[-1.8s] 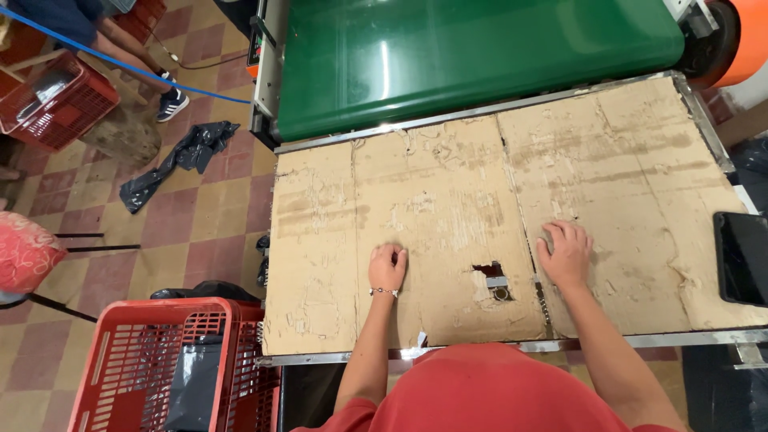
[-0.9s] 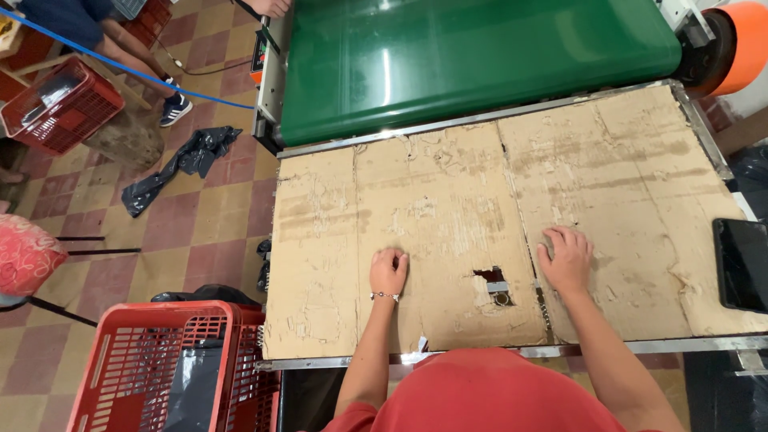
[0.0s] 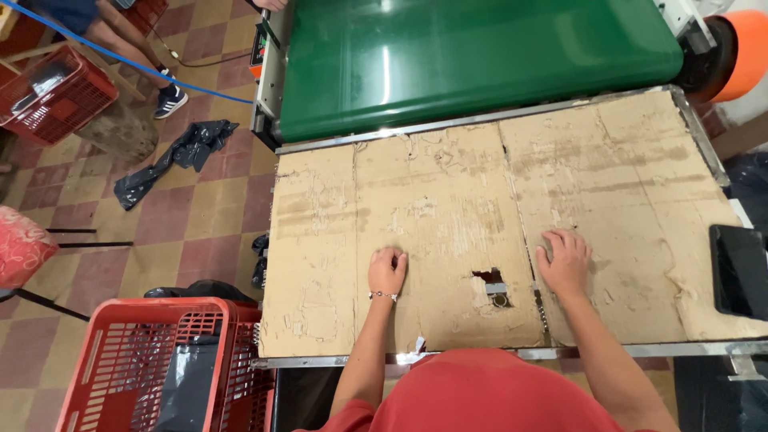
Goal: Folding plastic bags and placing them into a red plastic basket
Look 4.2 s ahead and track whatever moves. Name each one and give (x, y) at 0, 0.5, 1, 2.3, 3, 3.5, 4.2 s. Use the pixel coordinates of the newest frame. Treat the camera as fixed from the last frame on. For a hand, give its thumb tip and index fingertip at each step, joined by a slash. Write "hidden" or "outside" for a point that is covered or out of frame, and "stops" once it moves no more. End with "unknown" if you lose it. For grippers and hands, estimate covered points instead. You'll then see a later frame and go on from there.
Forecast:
black plastic bag: hidden hidden hidden (387, 183) (382, 194) (376, 177) (376, 206)
left hand: (405, 255)/(401, 258) (399, 197)/(396, 202) (383, 129)/(389, 136) (398, 306)/(407, 316) (406, 295)/(410, 279) (406, 326)/(386, 280) (252, 320)/(262, 308)
right hand: (538, 247)/(544, 235) (553, 191)/(555, 184) (557, 109)/(549, 113) (471, 241)/(469, 240) (458, 252)/(456, 259) (461, 254)/(462, 254) (498, 277)/(482, 263)

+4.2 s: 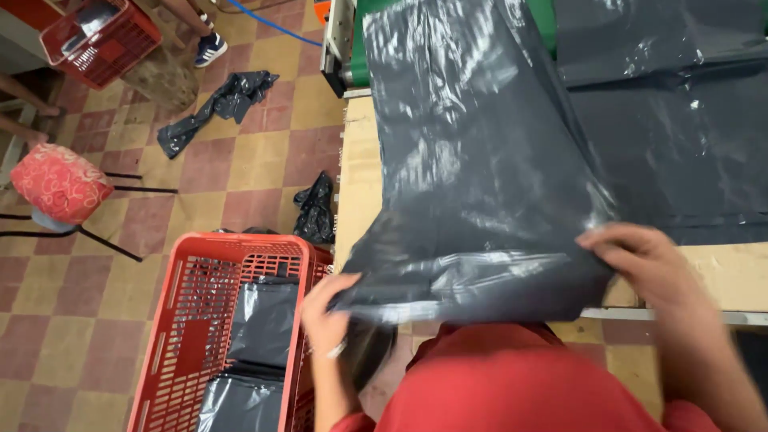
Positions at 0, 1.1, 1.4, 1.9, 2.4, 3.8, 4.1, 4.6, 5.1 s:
black plastic bag: (478, 180) (480, 174) (476, 166) (469, 196) (484, 232) (450, 193) (452, 210) (451, 224) (452, 217)
left hand: (350, 295)/(358, 283) (396, 168)/(379, 166) (464, 169)/(460, 164) (379, 179)/(417, 184) (408, 203)/(400, 185) (420, 281)/(398, 238) (428, 298)/(419, 297) (402, 212)/(410, 221) (404, 214)/(401, 222)
right hand: (606, 259)/(587, 244) (521, 116)/(537, 86) (510, 123)/(521, 108) (558, 230)/(544, 221) (533, 200)/(526, 179) (490, 230)/(495, 197) (456, 292)/(447, 252) (497, 261)/(500, 273) (501, 245)/(504, 254)

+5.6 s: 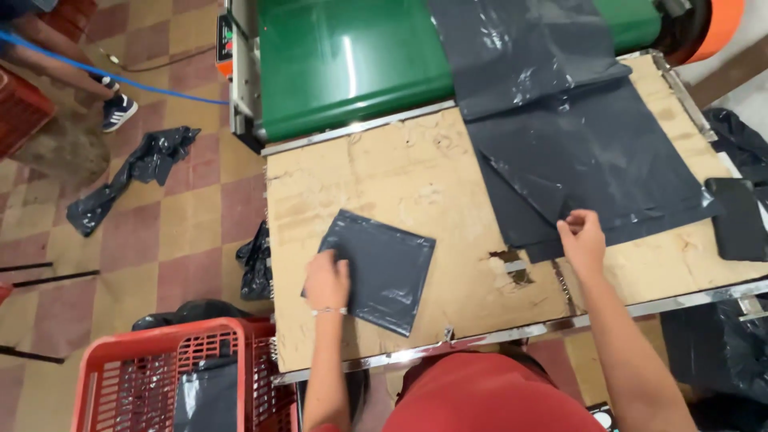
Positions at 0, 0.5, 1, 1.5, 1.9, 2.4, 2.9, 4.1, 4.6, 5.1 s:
black plastic bag: (376, 271) (426, 250) stops
black plastic bag: (562, 120) (592, 108) (582, 106) (581, 102) (582, 102) (590, 103) (604, 93) outside (599, 157) (570, 166)
left hand: (348, 262)/(337, 253) (520, 216)/(528, 195) (538, 235)/(536, 216) (547, 233)/(542, 213) (555, 237)/(545, 211) (538, 224)/(536, 222) (566, 240)/(533, 211) (723, 391)/(684, 397) (532, 170)/(515, 175) (495, 190)/(470, 187)
right hand: (558, 223)/(573, 214) (512, 237)/(512, 232) (645, 189)/(664, 179) (635, 172)/(659, 156) (641, 155)/(649, 150) (648, 168)/(671, 150) (644, 159)/(661, 151) outside (639, 80)/(646, 86) (588, 97)/(608, 88)

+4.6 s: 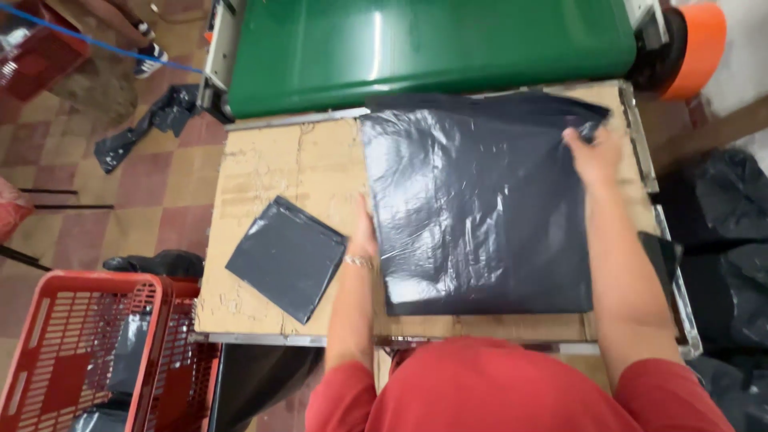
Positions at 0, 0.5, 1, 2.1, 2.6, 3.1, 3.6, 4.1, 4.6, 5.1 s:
black plastic bag: (482, 206) (486, 210) (490, 206) (493, 259) (493, 259) (474, 270) (486, 267) (494, 270) (359, 268) (310, 249)
left hand: (401, 208)/(403, 208) (418, 216)/(395, 209) (501, 235)/(492, 212) (396, 225)/(390, 216) (452, 285)/(440, 247) (467, 350)/(462, 344) (427, 246)/(427, 249) (451, 250)/(436, 244) (306, 263)/(300, 262) (269, 230)/(266, 227)
right hand: (567, 134)/(578, 141) (538, 140)/(562, 134) (525, 125)/(544, 128) (597, 266)/(566, 263) (509, 260)/(514, 233) (464, 350)/(461, 325) (524, 304)/(516, 302) (514, 312)/(522, 311) (408, 257)/(408, 273) (341, 252)/(349, 252)

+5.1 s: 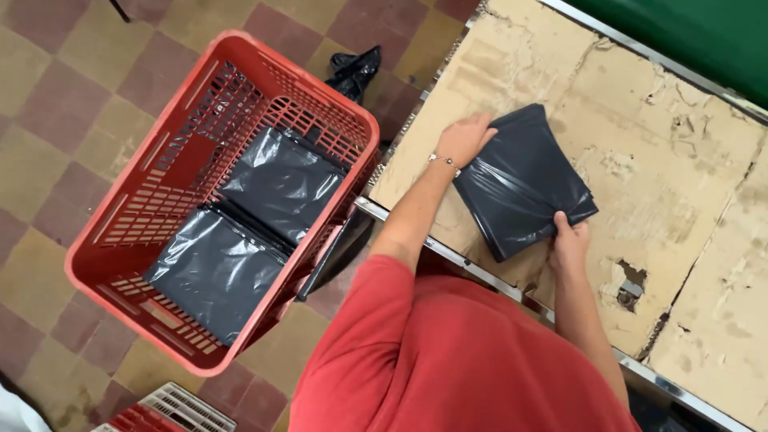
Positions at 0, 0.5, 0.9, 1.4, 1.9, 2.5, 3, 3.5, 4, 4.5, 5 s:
black plastic bag: (523, 180) (501, 172) (492, 187) (289, 162) (243, 176) (270, 177) (284, 175) (270, 185) (263, 174) stops
left hand: (496, 132)/(487, 123) (495, 146)/(474, 113) (478, 151)/(474, 134) (200, 161)/(184, 142) (211, 151)/(199, 140) (261, 172)/(259, 153) (262, 168)/(263, 150) (265, 176)/(241, 147) (437, 159)/(430, 133) (567, 198)/(565, 197) (559, 197)/(551, 196)
right hand: (556, 205)/(560, 209) (458, 251)/(455, 223) (523, 201)/(546, 168) (357, 164)/(361, 145) (263, 174)/(268, 165) (280, 239)/(275, 232) (303, 246)/(301, 239) (266, 208)/(250, 204) (583, 214)/(579, 207) (667, 268)/(681, 261) (655, 263)/(676, 257)

